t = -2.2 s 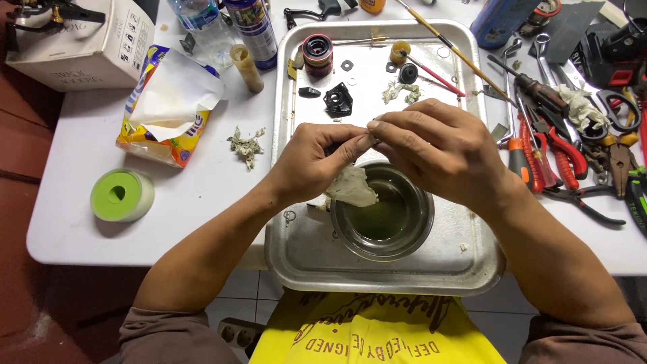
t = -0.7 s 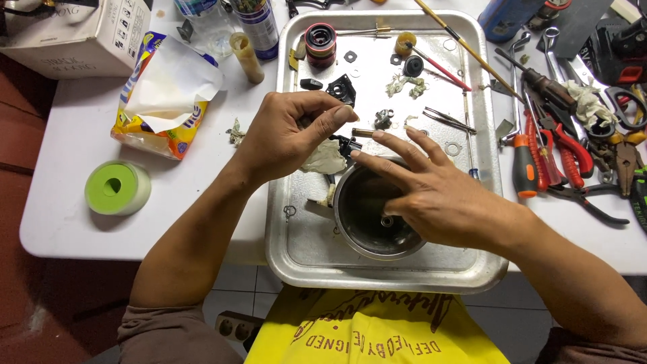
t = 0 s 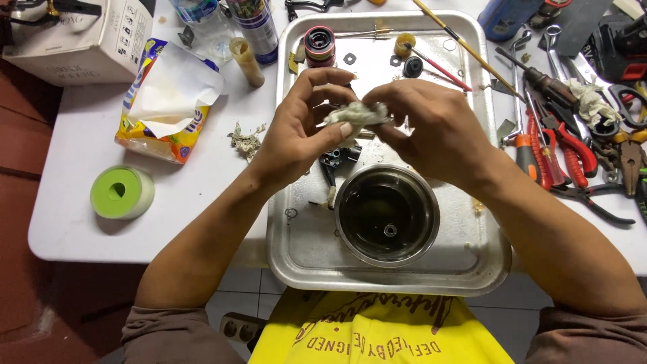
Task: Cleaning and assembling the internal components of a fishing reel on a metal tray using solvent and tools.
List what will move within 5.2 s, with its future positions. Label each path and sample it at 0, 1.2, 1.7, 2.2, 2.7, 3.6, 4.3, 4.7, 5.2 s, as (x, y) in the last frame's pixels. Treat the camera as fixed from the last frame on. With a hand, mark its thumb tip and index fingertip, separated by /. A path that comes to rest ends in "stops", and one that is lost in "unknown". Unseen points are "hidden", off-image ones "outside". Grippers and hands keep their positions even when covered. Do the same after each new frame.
crumpled white tissue: (356, 115) (321, 76) (341, 98) (332, 91) (345, 109) (352, 124) (359, 133) stops
small brass tube: (365, 134) (365, 134) (365, 134) (358, 134) (375, 122) stops
left hand: (351, 128)/(348, 81) (320, 83)/(314, 60) (333, 99)/(339, 76) (325, 88)/(336, 80) (340, 103)/(343, 94) (369, 130)/(365, 123) (369, 131)/(370, 122) stops
right hand: (364, 123)/(369, 103) (401, 122)/(394, 103) (368, 147)/(380, 132) (369, 144)/(372, 129) (374, 128)/(382, 116) (369, 135)/(376, 122) (379, 132)/(387, 118) (376, 127)/(377, 122) (381, 125)/(384, 123)

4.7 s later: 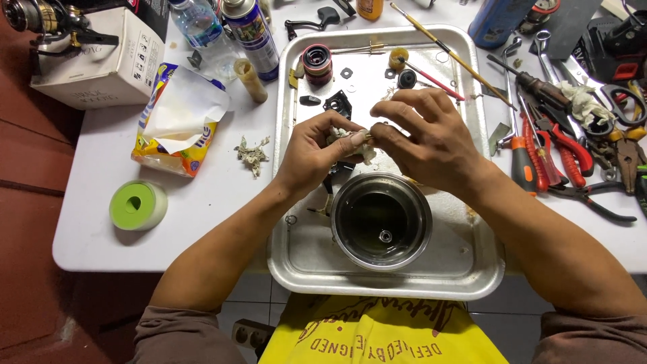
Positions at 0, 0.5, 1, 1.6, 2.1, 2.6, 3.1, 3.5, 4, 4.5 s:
crumpled white tissue: (356, 144) (357, 143) (358, 145) (344, 129) (363, 151) (357, 139) (366, 144) (367, 150) (366, 163) (367, 166)
small brass tube: (368, 133) (369, 132) (370, 136) (372, 139) (377, 127) (381, 120) (373, 124) (370, 130) (374, 137) (374, 141)
left hand: (363, 136)/(365, 129) (362, 137)/(366, 128) (362, 135)/(363, 129) (347, 119)/(350, 105) (370, 151)/(368, 113) (356, 138)/(345, 104) (344, 121)/(364, 125) (362, 139)/(361, 122) (363, 141)/(364, 131) (363, 148)/(370, 145)
right hand: (371, 136)/(372, 131) (376, 134)/(379, 132) (368, 137)/(386, 138) (384, 122)/(387, 141) (390, 112)/(391, 136) (394, 110)/(393, 129) (381, 122)/(387, 122) (377, 132)/(383, 127) (380, 137)/(387, 139) (384, 130)/(394, 165)

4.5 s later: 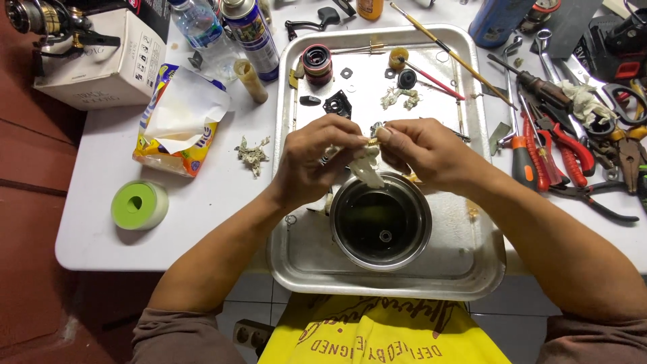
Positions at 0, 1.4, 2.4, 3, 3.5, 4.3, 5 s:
crumpled white tissue: (365, 166) (372, 145) (368, 150) (363, 144) (361, 138) (381, 130) (372, 139)
small brass tube: (372, 142) hidden hidden hidden (379, 129) (360, 121) hidden
left hand: (360, 148)/(368, 145) (358, 131)/(365, 116) (360, 146)/(362, 141) (357, 145)/(358, 137) (363, 138)/(354, 94) (350, 127)/(356, 117) (363, 135)/(368, 142)
right hand: (382, 130)/(392, 165) (377, 130)/(372, 123) (381, 146)/(390, 154) (380, 137)/(393, 169) (397, 117)/(397, 157) (397, 132)/(386, 112) (373, 140)/(369, 134)

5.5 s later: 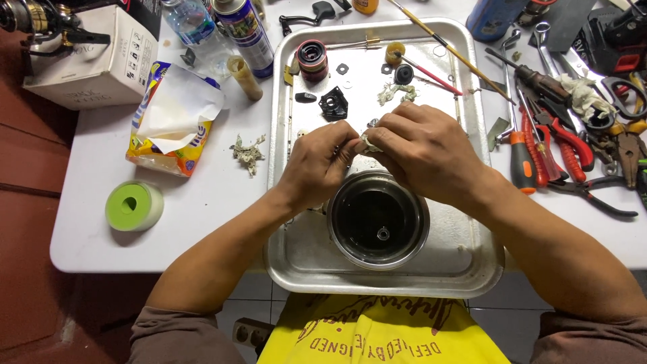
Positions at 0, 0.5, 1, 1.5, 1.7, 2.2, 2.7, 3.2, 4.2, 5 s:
crumpled white tissue: (370, 143) (389, 135) (390, 142) (425, 96) (435, 102) (450, 72) (444, 99) (410, 126) stops
small brass tube: hidden (362, 137) (363, 132) (364, 128) (363, 131) (355, 130) (364, 142) (371, 153) (371, 160) (380, 166)
left hand: (360, 138)/(357, 151) (354, 140)/(355, 143) (362, 146)/(362, 148) (350, 133)/(347, 138) (347, 133)/(351, 137) (341, 132)/(347, 132) (349, 144)/(353, 144) (361, 150)/(370, 152) (367, 170)/(368, 161) (372, 170)/(368, 169)
right hand: (371, 146)/(371, 139) (386, 141)/(386, 134) (383, 149)/(380, 141) (420, 101)/(420, 74) (427, 84)/(436, 88) (446, 76)/(465, 78) (437, 108)/(447, 88) (380, 157)/(381, 140) (387, 184)/(383, 160) (373, 178)/(376, 156)

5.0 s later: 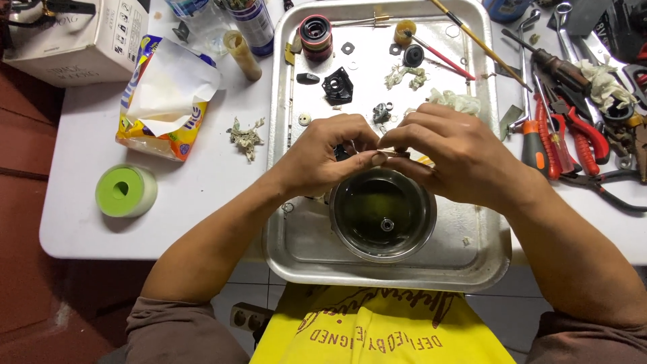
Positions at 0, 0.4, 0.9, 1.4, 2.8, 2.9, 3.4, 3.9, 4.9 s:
small silver ball bearing: (387, 224) (387, 224) (387, 224) (383, 225) (373, 227) (370, 227) (369, 216) (369, 206) (367, 203)
left hand: (381, 158)/(376, 157) (377, 166)/(377, 152) (359, 253)/(401, 197) (359, 269)/(395, 220) (362, 256)/(380, 219) (364, 231)/(368, 212) (357, 221)/(367, 223) (357, 216)/(349, 194) (362, 213)/(354, 195)
right hand: (382, 166)/(387, 143) (401, 165)/(403, 147) (397, 224)/(406, 220) (400, 224)/(392, 218) (378, 229)/(396, 221) (379, 231)/(392, 220) (379, 229)/(381, 219) (376, 212)/(395, 208) (373, 213)/(392, 205)

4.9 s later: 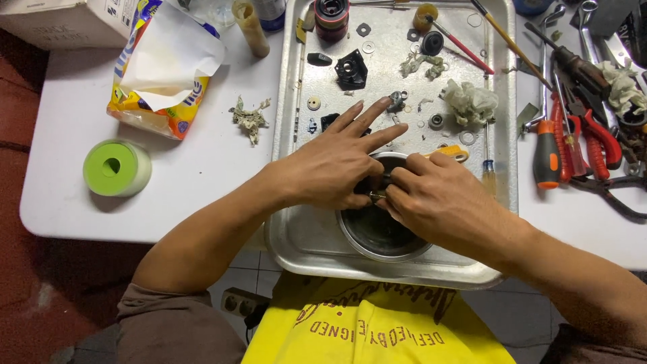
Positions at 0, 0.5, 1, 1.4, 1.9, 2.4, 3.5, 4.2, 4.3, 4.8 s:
small silver ball bearing: (375, 196) (373, 197) (373, 196) (374, 196) (373, 196) hidden (382, 216) (395, 198) (397, 196) (390, 215)
round steel bowl: (387, 206) (387, 206) (387, 206) (387, 206) (387, 206) (387, 206) (388, 216) (398, 193) stops
left hand: (369, 205)/(361, 186) (369, 205)/(364, 182) (368, 204)/(366, 184) (369, 205)/(366, 183) (368, 206)/(365, 186) (369, 202)/(367, 184) (359, 278)/(388, 197) (368, 247)/(390, 203) (370, 247)/(388, 210) (374, 252)/(379, 219)
right hand: (381, 207)/(401, 200) (381, 213)/(397, 195) (396, 201)/(396, 197) (393, 201)/(399, 198) (383, 203)/(400, 199) (390, 192)/(398, 194) (394, 222)/(404, 219) (405, 209)/(404, 199) (406, 213)/(413, 208) (408, 219)/(410, 214)

